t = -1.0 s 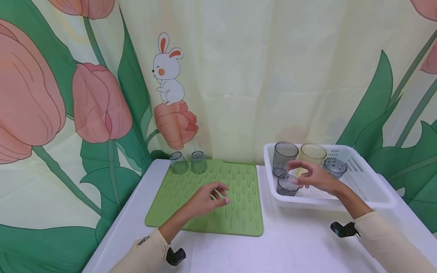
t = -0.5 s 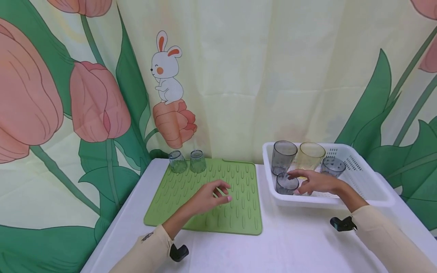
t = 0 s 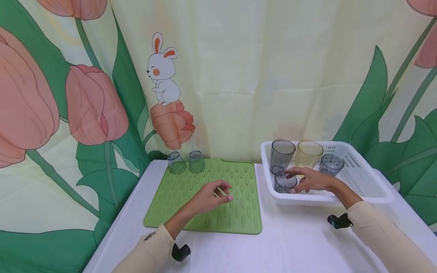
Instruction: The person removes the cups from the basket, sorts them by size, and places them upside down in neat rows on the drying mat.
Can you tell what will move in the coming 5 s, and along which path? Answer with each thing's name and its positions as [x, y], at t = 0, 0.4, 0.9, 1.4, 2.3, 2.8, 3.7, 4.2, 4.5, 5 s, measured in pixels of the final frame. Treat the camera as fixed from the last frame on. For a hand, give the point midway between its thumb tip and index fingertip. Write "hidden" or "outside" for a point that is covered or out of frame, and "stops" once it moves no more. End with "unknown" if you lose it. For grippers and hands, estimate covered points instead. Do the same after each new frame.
small dark gray cup: [285, 183] [286, 183] [291, 177] [293, 173] [270, 193] [266, 197] [261, 194] [263, 195] [263, 197] [260, 199]
left hand: [235, 195] [241, 194] [247, 190] [252, 185] [268, 193] [267, 196] [261, 192] [257, 193] [257, 196] [253, 199]
right hand: [291, 183] [292, 182] [297, 175] [299, 173] [276, 193] [273, 198] [264, 206] [271, 203] stops

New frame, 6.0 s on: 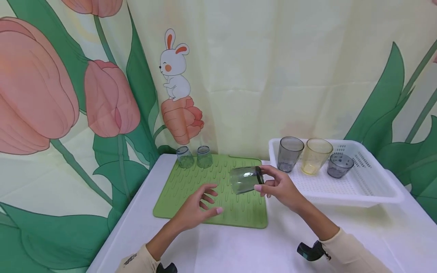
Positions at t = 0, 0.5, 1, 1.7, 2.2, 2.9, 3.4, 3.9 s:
small dark gray cup: [246, 180] [233, 166] [226, 157] stops
left hand: [222, 198] [190, 206] [174, 209] [169, 210] stops
right hand: [258, 179] [241, 162] [230, 152] stops

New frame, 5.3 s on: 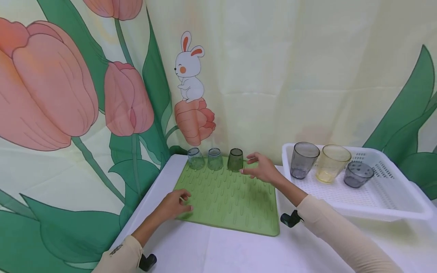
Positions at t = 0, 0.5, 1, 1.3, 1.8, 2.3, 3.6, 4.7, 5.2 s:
small dark gray cup: [358, 174] [358, 174] [358, 174] [358, 174] [358, 174] [358, 174] [355, 177] [354, 179] [343, 181]
left hand: [194, 204] [215, 197] [231, 194] [240, 190] [253, 183] [267, 183] [276, 186] [297, 185] [303, 183]
right hand: [246, 165] [264, 182] [294, 190] [311, 184] [351, 165] [366, 161] [363, 176] [361, 177] [349, 181]

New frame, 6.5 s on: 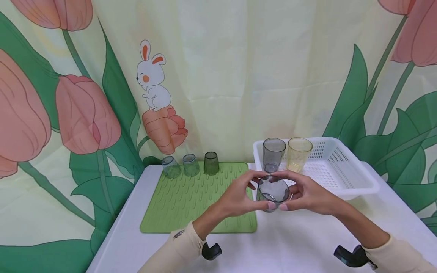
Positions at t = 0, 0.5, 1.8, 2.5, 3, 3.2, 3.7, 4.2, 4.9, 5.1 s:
small dark gray cup: [273, 193] [269, 185] [266, 186] [261, 191] [254, 192] [250, 190] [238, 184] [229, 176] [225, 171] [229, 171]
left hand: [272, 191] [268, 181] [255, 185] [251, 189] [246, 192] [243, 191] [230, 194] [211, 208] [182, 215] [174, 216]
right hand: [278, 192] [268, 198] [274, 193] [271, 196] [266, 193] [262, 191] [250, 181] [236, 172] [228, 167] [231, 166]

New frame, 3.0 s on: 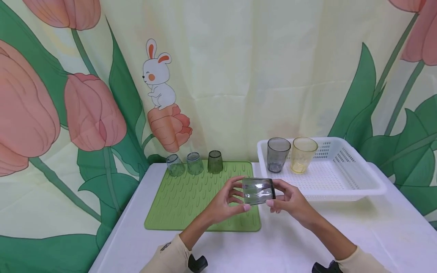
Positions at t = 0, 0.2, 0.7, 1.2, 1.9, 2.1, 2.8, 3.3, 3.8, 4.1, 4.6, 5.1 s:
small dark gray cup: [258, 191] [254, 189] [242, 183] [233, 175] [229, 170] [232, 170] [235, 165] stops
left hand: [250, 191] [247, 190] [233, 193] [214, 206] [186, 213] [178, 214] [166, 215] [165, 218] [165, 218] [165, 218] [166, 217] [183, 207]
right hand: [269, 193] [265, 191] [254, 181] [240, 171] [232, 166] [235, 165] [238, 159] [237, 157] [238, 158] [239, 157] [240, 157] [235, 168]

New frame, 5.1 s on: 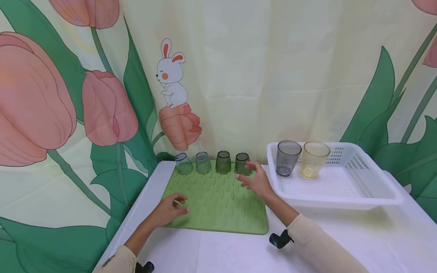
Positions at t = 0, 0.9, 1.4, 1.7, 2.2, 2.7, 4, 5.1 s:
large yellow cup: [313, 160] [313, 160] [313, 160] [313, 160] [313, 160] [313, 160] [316, 168] [314, 169]
left hand: [191, 206] [227, 191] [241, 187] [247, 184] [252, 183] [253, 184] [273, 179] [284, 166]
right hand: [244, 170] [275, 184] [302, 171] [318, 155] [330, 142] [325, 149] [322, 160] [321, 161]

